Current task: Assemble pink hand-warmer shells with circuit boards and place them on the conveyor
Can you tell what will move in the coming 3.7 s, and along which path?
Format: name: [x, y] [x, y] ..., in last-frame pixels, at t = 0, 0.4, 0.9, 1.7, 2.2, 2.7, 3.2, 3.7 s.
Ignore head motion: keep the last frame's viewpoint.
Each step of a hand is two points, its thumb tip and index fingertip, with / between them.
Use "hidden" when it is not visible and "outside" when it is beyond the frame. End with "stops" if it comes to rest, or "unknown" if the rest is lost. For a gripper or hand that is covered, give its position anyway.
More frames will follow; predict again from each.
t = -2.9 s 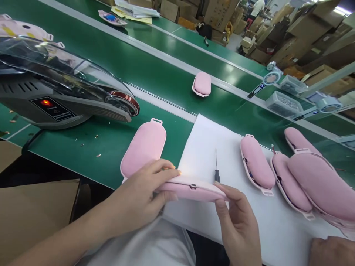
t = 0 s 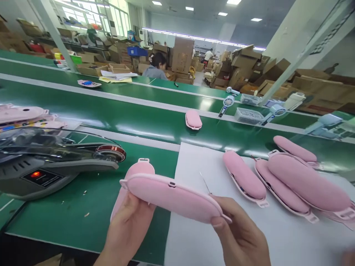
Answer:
pink hand-warmer shell: [174, 198] [186, 215] [182, 213] [186, 185] [186, 124] stops
pink hand-warmer shell: [193, 119] [193, 119] [193, 119] [193, 119] [203, 117] [182, 197] [186, 222] [192, 208]
left hand: [134, 185]/[138, 170] [164, 215]/[168, 203] [169, 218]/[177, 211] [164, 184]/[172, 176] unknown
right hand: [213, 214]/[205, 201] [215, 221]/[208, 206] [197, 217]/[188, 209] [200, 183]/[195, 177] [193, 115]/[197, 114] [186, 201]/[193, 183] [211, 218]/[206, 197] [196, 205]/[187, 207]

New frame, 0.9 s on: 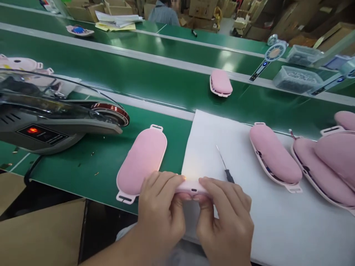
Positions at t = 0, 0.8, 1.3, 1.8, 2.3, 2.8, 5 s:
pink hand-warmer shell: [192, 188] [201, 159] [204, 86] stops
pink hand-warmer shell: [221, 83] [221, 83] [231, 74] [198, 179] [197, 205] [209, 199] [207, 186]
left hand: [177, 192]/[187, 187] [173, 157]/[184, 147] unknown
right hand: [211, 196]/[201, 187] [220, 159]/[213, 151] [216, 73]/[222, 71] [201, 179]/[210, 158] [226, 196]/[223, 175] [211, 183]/[201, 184] [194, 183]/[204, 206]

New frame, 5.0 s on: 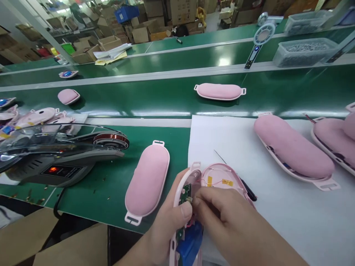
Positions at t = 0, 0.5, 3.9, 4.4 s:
pink hand-warmer shell: [199, 207] [210, 212] [190, 223] [187, 222]
right hand: [194, 198]/[208, 224] [257, 203]/[248, 181] [211, 234]/[209, 194] [199, 223]/[201, 187]

